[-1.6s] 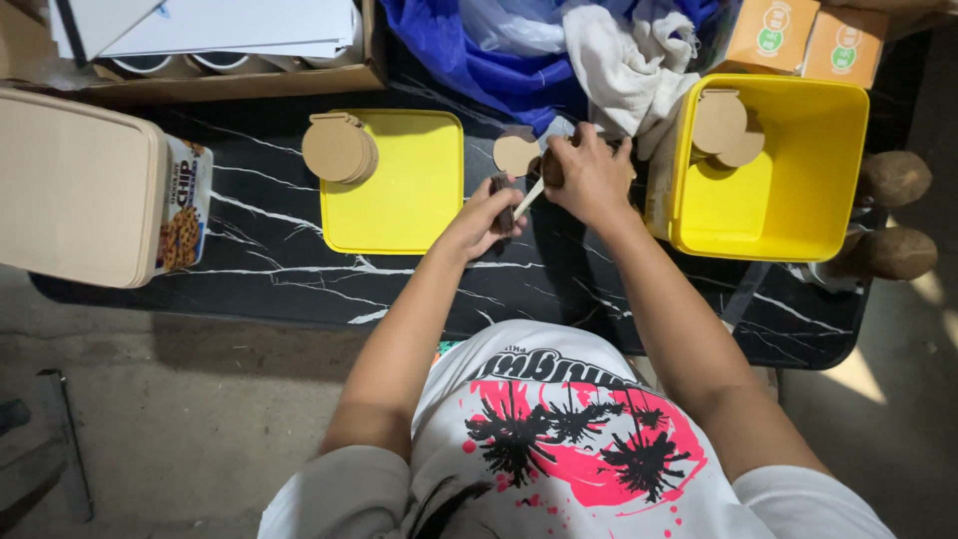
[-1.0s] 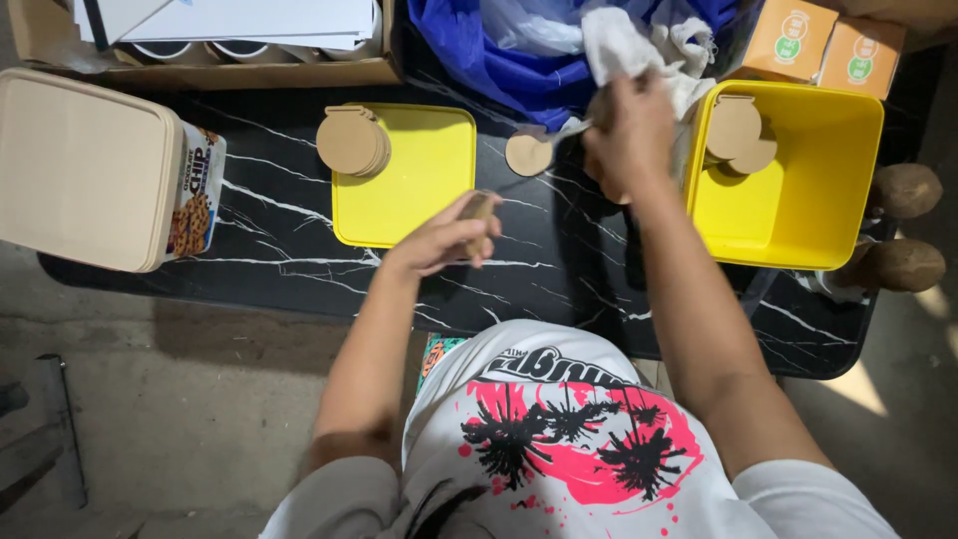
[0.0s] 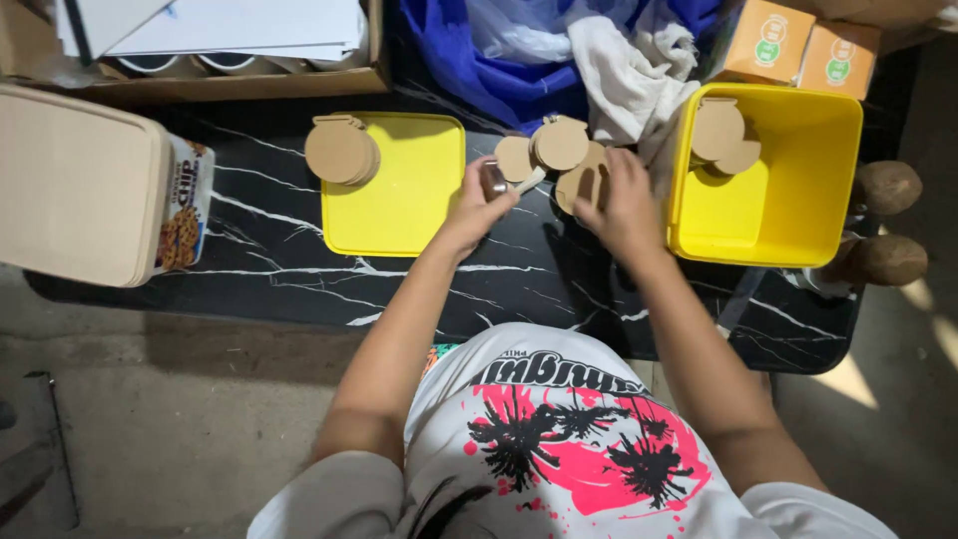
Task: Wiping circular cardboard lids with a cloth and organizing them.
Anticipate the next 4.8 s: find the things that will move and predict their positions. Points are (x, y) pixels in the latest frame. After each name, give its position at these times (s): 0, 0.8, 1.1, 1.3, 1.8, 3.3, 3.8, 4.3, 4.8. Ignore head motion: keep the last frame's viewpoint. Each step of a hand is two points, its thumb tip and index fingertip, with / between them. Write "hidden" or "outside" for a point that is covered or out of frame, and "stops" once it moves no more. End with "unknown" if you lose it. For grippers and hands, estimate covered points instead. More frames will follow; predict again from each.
white cloth: (632, 82) (632, 82) (632, 82) (632, 82) (632, 82) (632, 82) (629, 82) (611, 105) (557, 117)
round cardboard lid: (493, 181) (529, 186) (548, 212) (554, 219) (541, 234) stops
round cardboard lid: (579, 190) (586, 209) (607, 209) (596, 211) (522, 213) (538, 157) (535, 172) (487, 98) (517, 113)
left hand: (516, 195)/(494, 156) (548, 197)/(525, 148) (550, 232)/(554, 176) (548, 242)/(548, 199) (518, 212)/(514, 192) (546, 182)/(508, 136) (530, 148)/(520, 158) (481, 101)/(493, 117) (540, 130)/(541, 128)
right hand: (577, 205)/(611, 148) (563, 222)/(579, 197) (604, 199)/(609, 185) (601, 213)/(595, 178) (536, 201)/(541, 165) (592, 219)/(616, 184) (604, 85)/(613, 90) (533, 162)/(541, 143) (580, 127)/(571, 125)

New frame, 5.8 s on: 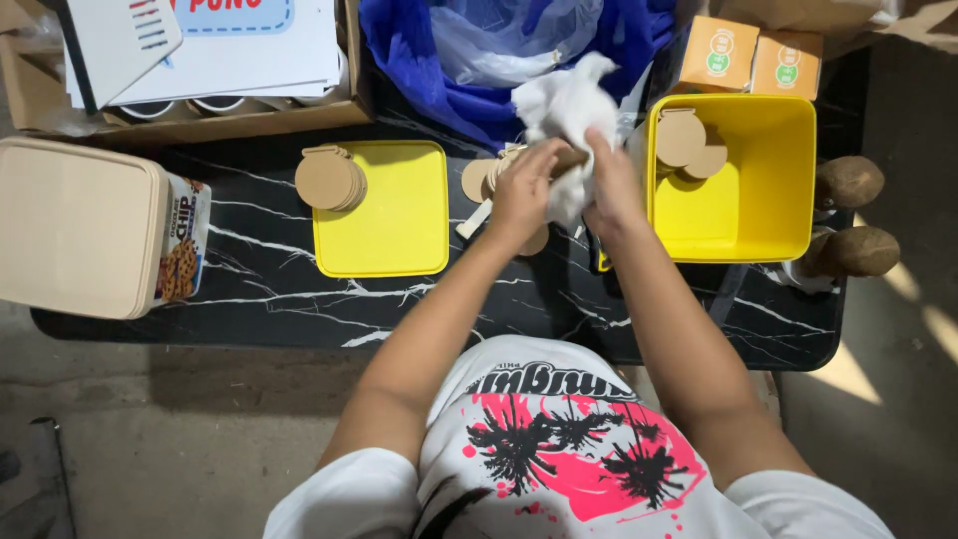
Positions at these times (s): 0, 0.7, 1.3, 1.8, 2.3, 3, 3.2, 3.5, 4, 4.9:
white cloth: (569, 120) (593, 108) (612, 175) (602, 167) (614, 172) (587, 166) (586, 164) (575, 158) (540, 165) (580, 133)
round cardboard lid: (566, 156) (586, 177) (580, 159) (401, 169) (401, 188) stops
round cardboard lid: hidden hidden hidden (529, 175) (529, 175) (527, 172) (520, 172) (503, 141) (485, 105) (554, 156)
left hand: (546, 167)/(565, 141) (588, 193)/(577, 198) (562, 161)/(574, 165) (388, 168)/(402, 149) (409, 213)/(408, 206) (536, 202)/(510, 144) (534, 196)/(502, 148) (495, 141)/(496, 152) (476, 124)/(475, 103) (566, 167)/(553, 129)
right hand: (595, 130)/(576, 126) (602, 136)/(591, 164) (613, 138)/(600, 150) (618, 137)/(613, 157) (647, 138)/(636, 126) (597, 147)/(610, 156) (607, 131)/(621, 157) (585, 146)/(577, 174) (555, 157)/(562, 167) (588, 150)/(588, 133)

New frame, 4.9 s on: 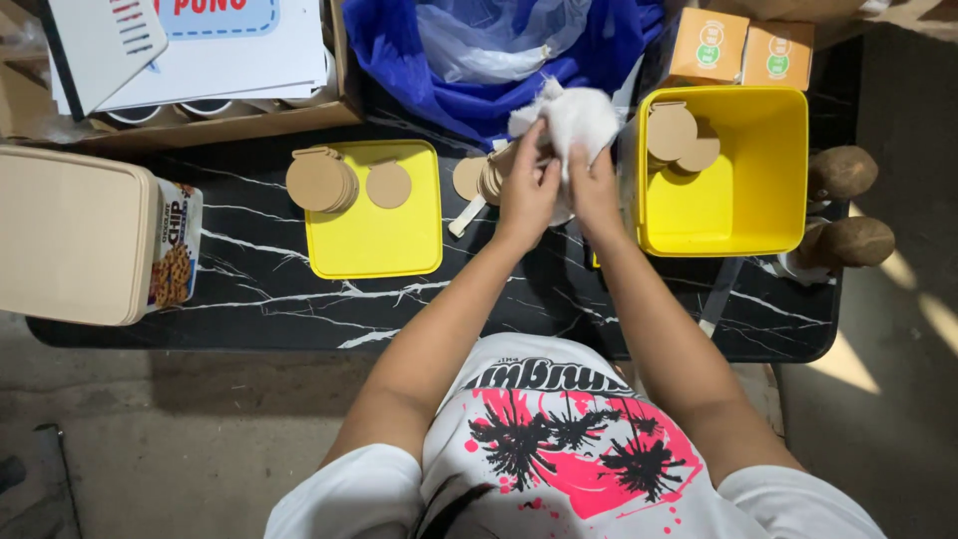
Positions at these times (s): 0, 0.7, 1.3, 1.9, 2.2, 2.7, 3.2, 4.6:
white cloth: (572, 127) (607, 115) (606, 124) (592, 138) (566, 110) (594, 97) (626, 141) (630, 139)
round cardboard lid: (545, 150) (572, 162) (554, 147) (525, 150) (539, 167) (524, 178) (386, 187) (382, 190)
left hand: (558, 161)/(544, 124) (562, 169)/(562, 141) (568, 158)/(542, 136) (531, 151)/(536, 142) (540, 180)/(540, 161) (522, 187)/(521, 178) (395, 190)/(383, 169) (527, 194)/(505, 139)
right hand: (580, 144)/(580, 127) (614, 113)/(604, 106) (610, 138)/(586, 120) (577, 151)/(569, 149) (562, 124)/(556, 126) (578, 119)/(587, 111) (661, 120)/(661, 101) (665, 130)/(667, 105)

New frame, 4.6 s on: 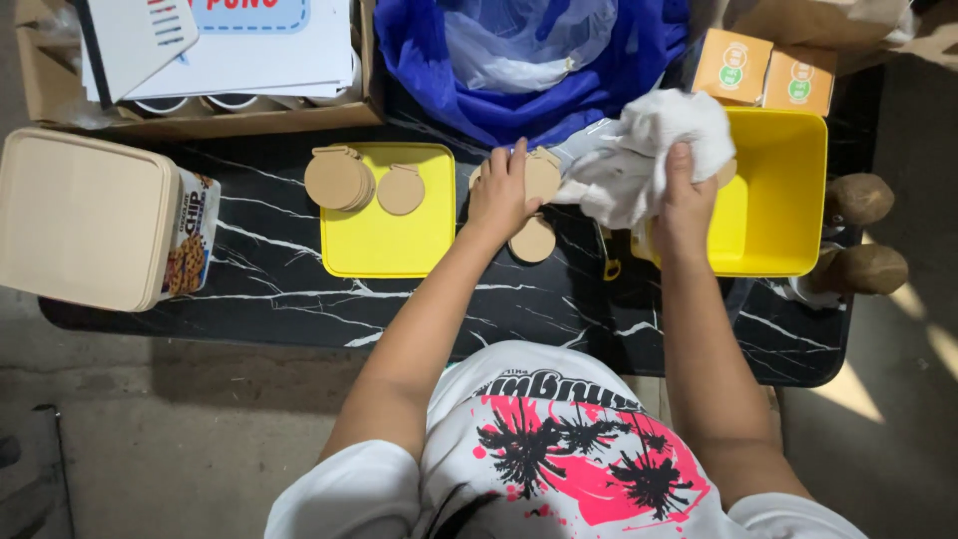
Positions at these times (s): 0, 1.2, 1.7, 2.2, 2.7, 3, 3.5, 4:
white cloth: (647, 154) (585, 150) (590, 162) (572, 153) (589, 166) (607, 155) (654, 158) (657, 164)
round cardboard lid: (537, 178) (574, 189) (569, 188) (564, 176) (541, 175) (528, 175) (506, 175) (414, 176)
left hand: (539, 202)/(521, 147) (572, 210)/(575, 204) (564, 199)/(568, 190) (591, 208)/(585, 185) (588, 199)/(580, 170) (584, 211)/(583, 191) (491, 178)/(495, 158) (413, 153)/(432, 147)
right hand: (682, 147)/(684, 122) (598, 145)/(586, 149) (617, 139)/(590, 153) (606, 146)/(576, 145) (608, 146)/(592, 147) (598, 151)/(606, 139) (711, 110)/(670, 109) (709, 121)/(691, 103)

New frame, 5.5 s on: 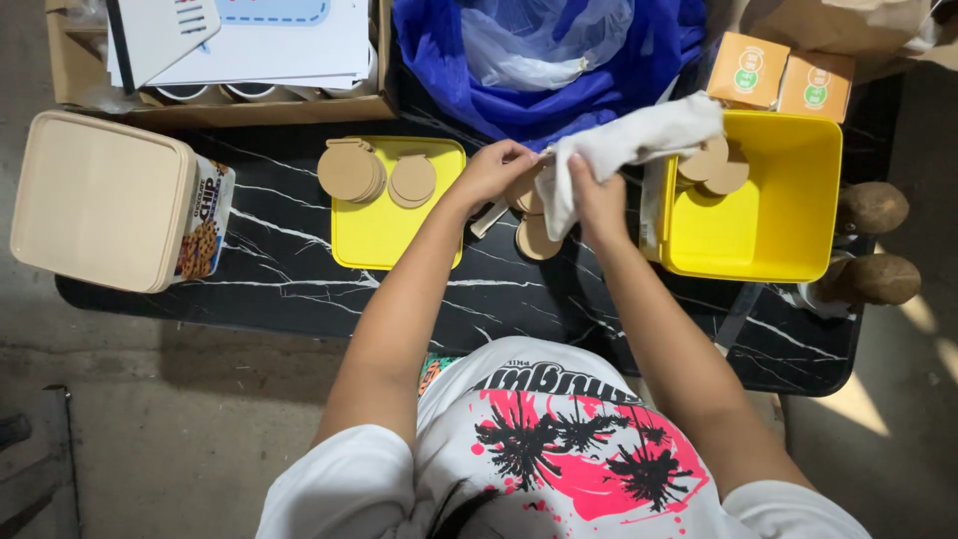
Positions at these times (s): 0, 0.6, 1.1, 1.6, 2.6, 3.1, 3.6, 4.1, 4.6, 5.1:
white cloth: (614, 147) (601, 148) (574, 138) (662, 139) (590, 168) (597, 202) (603, 185) (613, 176) (599, 201) (498, 204)
round cardboard lid: (531, 177) (529, 147) (518, 138) (497, 143) (541, 163) (566, 174) (585, 191) (550, 152) (565, 193) (557, 217)
left hand: (534, 159)/(534, 160) (525, 134)/(516, 146) (507, 120)/(505, 127) (465, 141)/(477, 139) (582, 207)/(588, 182) (554, 165)/(543, 156) (588, 192)/(588, 190) (536, 159)/(544, 149) (539, 195)/(549, 165) (524, 208)/(531, 195)
right hand: (576, 156)/(572, 152) (557, 174)/(560, 157) (551, 212)/(555, 177) (639, 146)/(642, 129) (632, 146)/(603, 153) (639, 142)/(604, 140) (623, 140)/(608, 142) (667, 130)/(667, 120) (628, 190)/(633, 182) (575, 186)/(564, 199)

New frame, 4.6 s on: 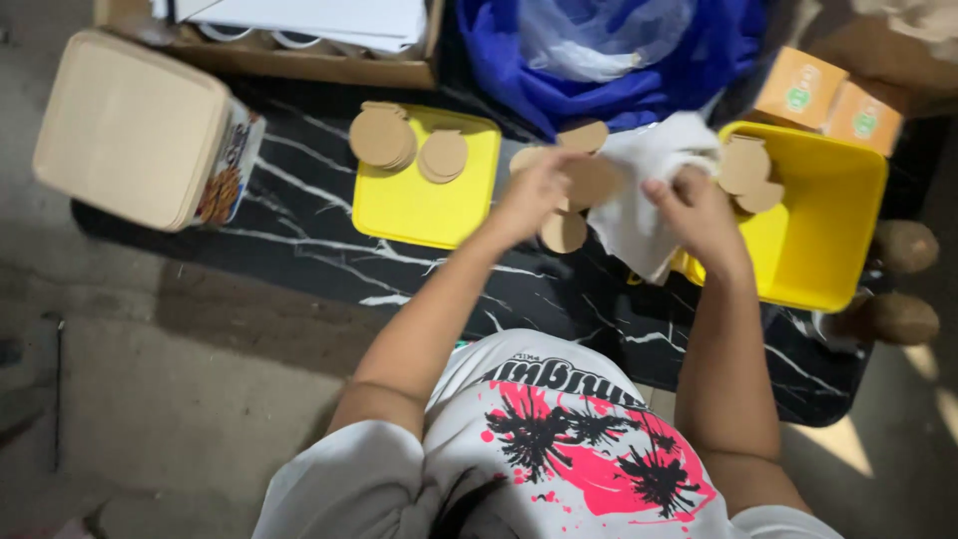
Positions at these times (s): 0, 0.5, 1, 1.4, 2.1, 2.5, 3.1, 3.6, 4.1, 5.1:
white cloth: (651, 183) (553, 174) stops
round cardboard lid: (590, 181) (580, 205) (592, 197) (587, 210) (548, 217) (558, 232) stops
stack of cardboard lids: (570, 171) (570, 171) (570, 171) (570, 171) (570, 171) (570, 171) (564, 173) (567, 170) (571, 157) (570, 150)
strip of masking tape: (502, 203) (502, 203) (480, 202) (500, 188) (527, 190) (528, 182) (545, 178) (537, 175) (524, 166) (547, 144)
left hand: (561, 182)/(575, 153) (548, 193)/(557, 179) (452, 201)/(457, 192) (491, 205)/(491, 199) (520, 192)/(518, 192) (542, 179)/(539, 173) (552, 181)/(547, 177) (543, 171)/(540, 168) (514, 159)/(509, 158) (544, 139)/(550, 117)
right hand: (652, 185)/(657, 178) (599, 176)/(586, 188) (615, 172)/(601, 184) (610, 193)/(596, 200) (577, 198)/(563, 195) (549, 218)/(567, 210) (573, 192)/(575, 157) (582, 197)/(581, 165) (589, 188)/(592, 160) (560, 179)/(597, 127)

